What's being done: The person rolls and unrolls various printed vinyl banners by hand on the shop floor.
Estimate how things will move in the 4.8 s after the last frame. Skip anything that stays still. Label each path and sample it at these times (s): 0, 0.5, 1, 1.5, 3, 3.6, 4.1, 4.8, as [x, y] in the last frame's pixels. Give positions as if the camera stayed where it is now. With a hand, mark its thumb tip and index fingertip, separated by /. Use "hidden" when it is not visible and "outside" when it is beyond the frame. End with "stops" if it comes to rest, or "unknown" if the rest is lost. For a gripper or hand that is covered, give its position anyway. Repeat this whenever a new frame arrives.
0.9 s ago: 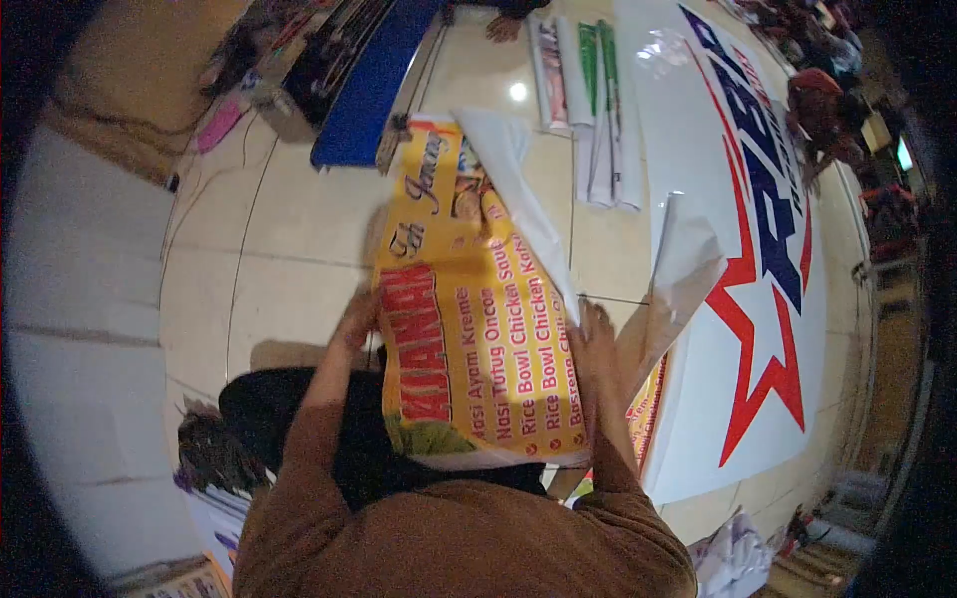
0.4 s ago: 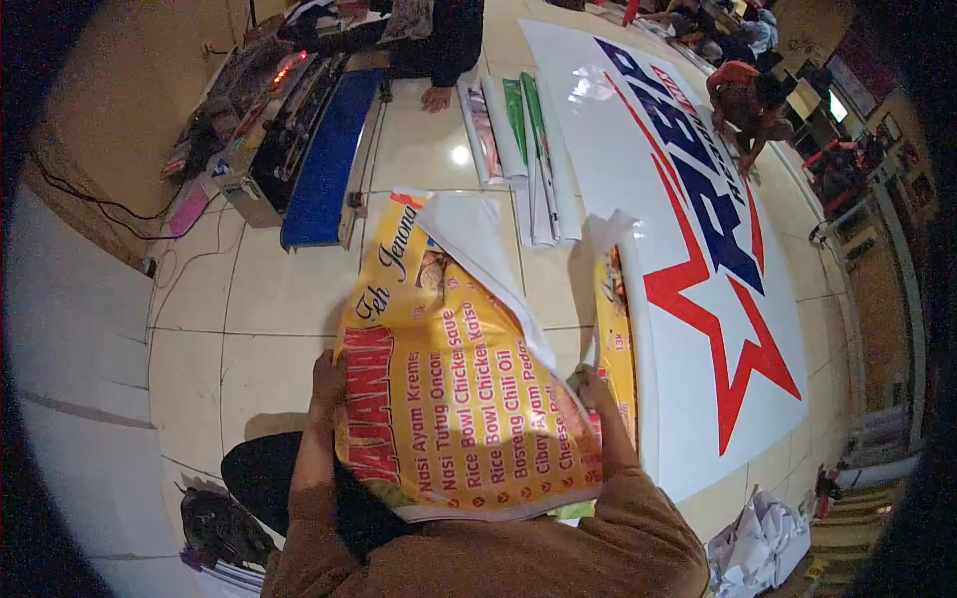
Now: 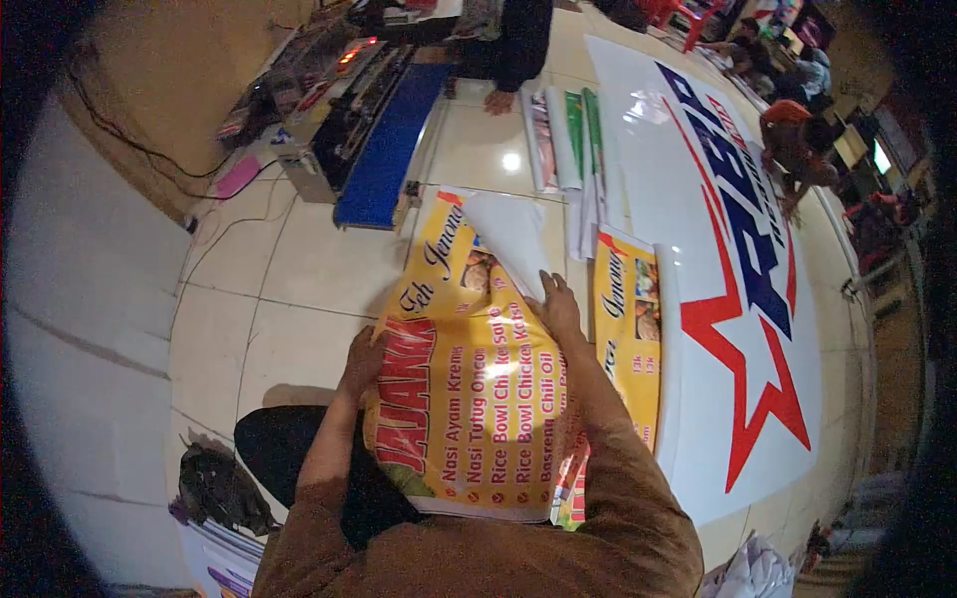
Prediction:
yellow food menu vinyl banner: [473, 363] [496, 341] [504, 351] [496, 354] [512, 335] [486, 319] [502, 332] [505, 330]
left hand: [383, 335]/[378, 333] [382, 338]/[381, 339] [376, 345]/[375, 336] [357, 455]/[356, 425] [278, 341]/[281, 325] [282, 297]/[293, 307] [392, 378]/[396, 317] [379, 415]/[394, 372]
right hand: [534, 296]/[550, 276] [605, 292]/[607, 293] [622, 355]/[619, 350] [603, 465]/[604, 465] [757, 373]/[751, 372] [735, 370]/[730, 379] [710, 377]/[706, 388] [701, 367]/[699, 384]

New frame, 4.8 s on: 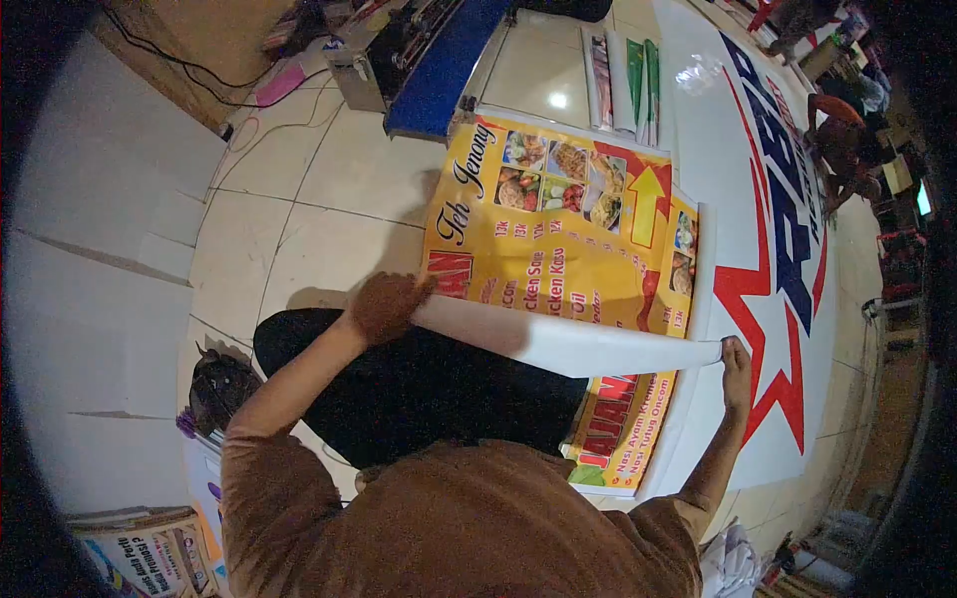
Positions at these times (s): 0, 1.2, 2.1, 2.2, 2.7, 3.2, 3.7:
yellow food menu vinyl banner: [550, 266] [541, 259] [500, 293] [501, 294] [503, 307] [478, 314] [438, 324]
left hand: [413, 337]/[434, 295] [449, 330]/[474, 293] [326, 338]/[365, 323] [326, 345]/[364, 327] [332, 371]/[360, 330] [315, 378]/[342, 362] [329, 398]/[336, 362]
right hand: [728, 340]/[722, 356] [636, 368]/[621, 326] [695, 423]/[684, 398] [683, 420]/[680, 382] [632, 433]/[608, 403] [661, 423]/[650, 389] [639, 409]/[617, 391]

